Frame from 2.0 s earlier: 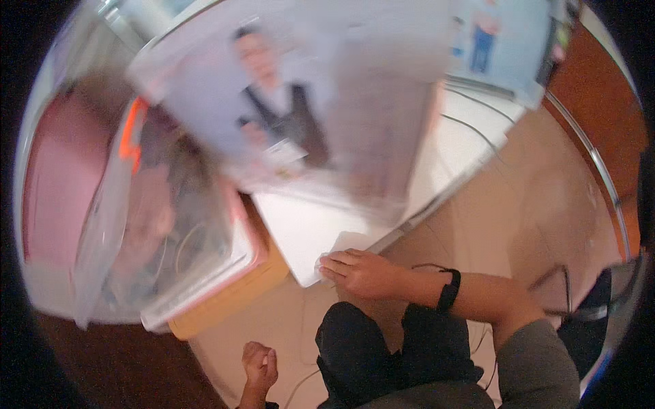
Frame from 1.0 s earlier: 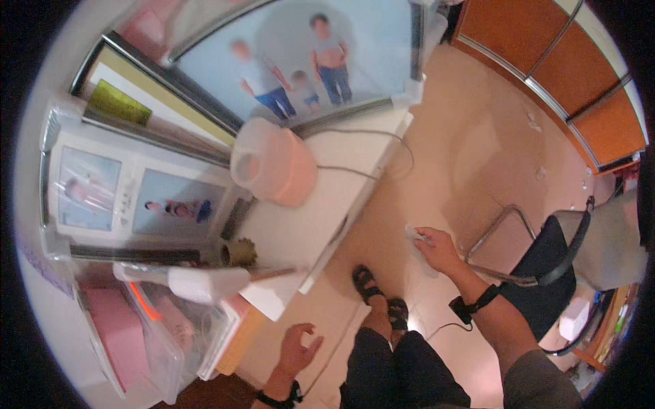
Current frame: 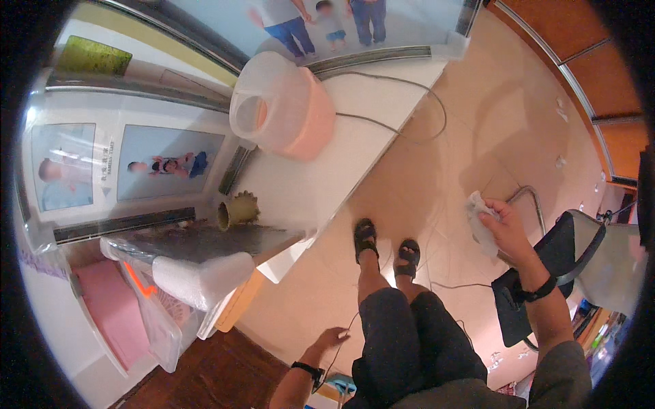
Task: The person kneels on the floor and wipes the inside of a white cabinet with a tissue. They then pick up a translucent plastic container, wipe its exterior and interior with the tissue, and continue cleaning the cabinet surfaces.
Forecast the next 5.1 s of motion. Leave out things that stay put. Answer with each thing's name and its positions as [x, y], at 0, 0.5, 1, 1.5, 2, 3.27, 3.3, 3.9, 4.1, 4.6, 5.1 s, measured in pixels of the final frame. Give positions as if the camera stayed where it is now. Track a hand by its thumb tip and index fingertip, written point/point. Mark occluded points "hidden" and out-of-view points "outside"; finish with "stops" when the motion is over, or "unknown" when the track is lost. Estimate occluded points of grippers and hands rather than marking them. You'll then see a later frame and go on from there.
white tissue: [480, 220] [445, 168] [322, 70] [383, 116] hidden [384, 119] [389, 123] [421, 105] [406, 105] [426, 166] [412, 217]
translucent plastic container: [266, 102] [266, 102] [266, 102] [266, 102] [277, 99] [326, 127] [332, 129] [354, 115] [362, 127] [402, 241] [390, 270]
pink appliance base with power cord: [305, 123] [305, 123] [305, 123] [305, 123] [305, 123] [319, 124] [318, 124] [325, 132] [326, 147] [381, 213] [374, 234]
left hand: [351, 337]/[348, 330] [338, 338]/[335, 329] [361, 301]/[349, 275] [337, 186]/[307, 191] [332, 143]/[297, 164] [325, 167]/[310, 169] [330, 166]/[307, 167] [359, 169]/[343, 141] [361, 181]/[353, 159] [401, 262]/[392, 220] [402, 270]/[393, 241]
right hand: [479, 219]/[478, 207] [445, 154]/[435, 139] [290, 53]/[299, 57] [361, 93]/[365, 97] [378, 83]/[377, 86] [375, 111]/[366, 108] [377, 112]/[368, 109] [411, 105]/[402, 98] [400, 112]/[390, 106] [427, 170]/[411, 169] [413, 225]/[396, 229]

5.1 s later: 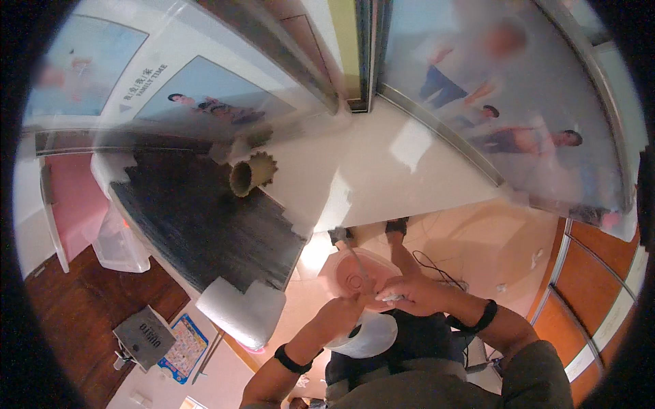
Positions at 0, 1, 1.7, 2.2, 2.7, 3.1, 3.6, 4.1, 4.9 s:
white tissue: [392, 298] [473, 198] [332, 150] [486, 237] [386, 140] [326, 195] [344, 158] [408, 202] [403, 243]
translucent plastic container: [363, 334] [348, 340] [350, 336] [347, 335] [352, 337] [359, 336] [362, 337] [357, 339] [394, 310]
pink appliance base with power cord: [356, 278] [349, 287] [352, 285] [353, 284] [353, 284] [353, 283] [353, 287] [354, 284] [396, 241]
left hand: [357, 313]/[364, 289] [338, 317]/[340, 309] [339, 316]/[341, 306] [336, 314]/[339, 307] [347, 315]/[348, 305] [348, 316]/[351, 305] [352, 316]/[355, 306] [348, 319]/[351, 311] [376, 287]/[396, 257]
right hand: [388, 303]/[377, 296] [467, 212]/[471, 197] [338, 168]/[329, 153] [485, 234]/[490, 222] [388, 149]/[390, 127] [335, 212]/[318, 201] [349, 177]/[328, 162] [410, 222]/[395, 215] [405, 233]/[411, 233]

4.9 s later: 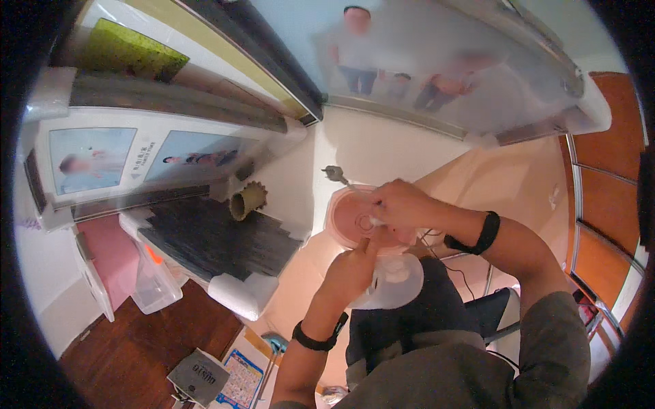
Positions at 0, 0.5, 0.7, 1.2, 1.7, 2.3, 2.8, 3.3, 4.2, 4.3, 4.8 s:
white tissue: [377, 220] hidden hidden hidden [441, 221] [377, 356] outside outside outside outside outside
translucent plastic container: [390, 282] [370, 220] [364, 206] [366, 211] [364, 236] [327, 357] outside outside outside outside outside
pink appliance base with power cord: [362, 219] [325, 176] [313, 172] [315, 182] [319, 189] [319, 189] [319, 189] [319, 189] hidden hidden hidden
left hand: [366, 265]/[376, 234] [335, 212]/[344, 186] [331, 208]/[335, 181] [337, 219]/[339, 192] [344, 246]/[337, 228] [307, 361]/[281, 347] outside outside outside outside outside
right hand: [374, 210]/[383, 209] [423, 151]/[425, 147] [397, 143]/[399, 141] [410, 152]/[414, 153] [432, 206]/[433, 204] [360, 367]/[343, 350] outside outside outside outside outside

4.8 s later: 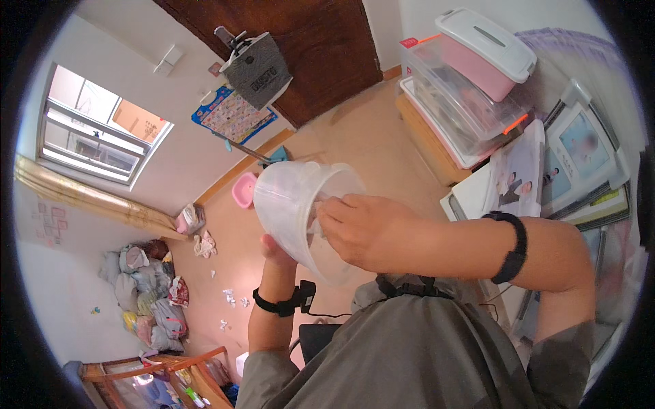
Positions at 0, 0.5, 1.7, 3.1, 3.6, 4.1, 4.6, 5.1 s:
white tissue: [318, 219] [355, 230] [431, 192] [425, 138] [355, 230] [324, 216] [403, 149] [341, 205]
translucent plastic container: [309, 217] [303, 196] [350, 171] [369, 193] [362, 191] [373, 185] [357, 192] [370, 185]
left hand: [261, 237]/[293, 183] [259, 227]/[285, 179] [341, 221]/[327, 175] [365, 245]/[324, 178] [357, 236]/[315, 181] [358, 233]/[331, 182] [343, 225]/[351, 208] [349, 234]/[352, 225]
right hand: [348, 244]/[345, 229] [376, 247]/[359, 231] [446, 193]/[439, 177] [438, 158]/[422, 130] [386, 260]/[361, 241] [351, 257]/[326, 235] [392, 152]/[393, 126] [367, 213]/[352, 188]

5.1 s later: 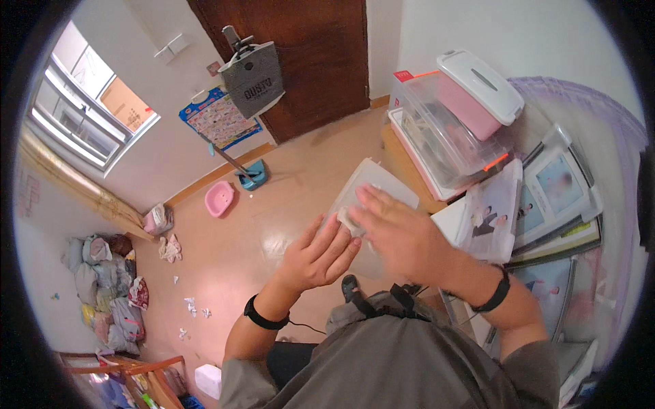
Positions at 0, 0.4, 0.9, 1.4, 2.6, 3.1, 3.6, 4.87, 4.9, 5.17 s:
white tissue: [349, 220] [415, 177] [395, 194] [435, 155] [424, 189] [346, 173] [350, 217] [397, 223] [395, 226] [412, 194]
translucent plastic container: [372, 204] [375, 232] [384, 250] [338, 215] [348, 184] [365, 176] [367, 208] [404, 198] [403, 202] [403, 204]
left hand: [347, 250]/[352, 241] [348, 259]/[352, 258] [346, 269]/[352, 270] [345, 264]/[297, 202] [292, 187]/[340, 185] [301, 178]/[337, 175] [329, 187]/[350, 191] [389, 240]/[346, 152] [388, 243]/[347, 154] [385, 246]/[350, 164]
right hand: [372, 230]/[361, 205] [415, 177]/[413, 155] [398, 198]/[391, 186] [443, 153]/[436, 137] [431, 195]/[443, 180] [345, 203]/[338, 189] [351, 239]/[335, 222] [485, 174]/[395, 171] [482, 177]/[395, 173] [493, 173]/[416, 162]

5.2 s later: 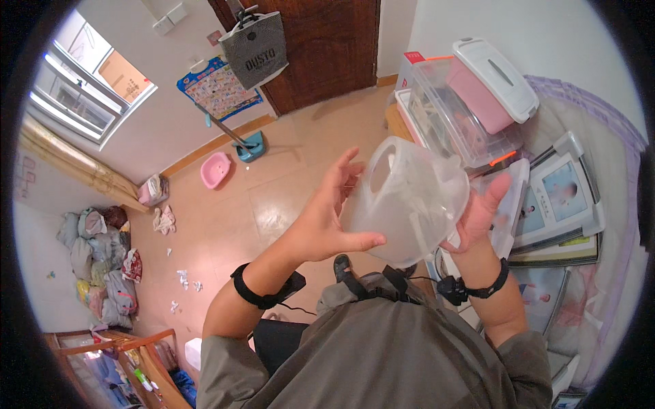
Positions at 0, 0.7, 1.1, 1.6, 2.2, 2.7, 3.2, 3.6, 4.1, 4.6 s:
white tissue: [418, 189] [416, 214] [438, 233] [406, 267] [439, 221] [427, 268] [429, 270] [407, 285] [437, 250] [434, 255]
translucent plastic container: [406, 200] [408, 215] [415, 226] [401, 227] [417, 234] [425, 251] [417, 242] [412, 239] [418, 249] [416, 253]
left hand: [383, 245]/[352, 149] [369, 263]/[365, 172] [367, 270]/[369, 178] [372, 225]/[367, 181] [382, 283]/[373, 182] [384, 295]/[388, 199] [374, 284]/[371, 196] [386, 281]/[371, 182] [378, 309]/[375, 188] [369, 304]/[366, 192]
right hand: [508, 179]/[425, 153] [506, 212]/[425, 186] [440, 260]/[431, 219] [397, 317]/[382, 268] [522, 220]/[429, 199] [523, 257]/[405, 244] [451, 299]/[411, 252] [418, 321]/[384, 267] [508, 243]/[427, 210] [500, 264]/[426, 233]

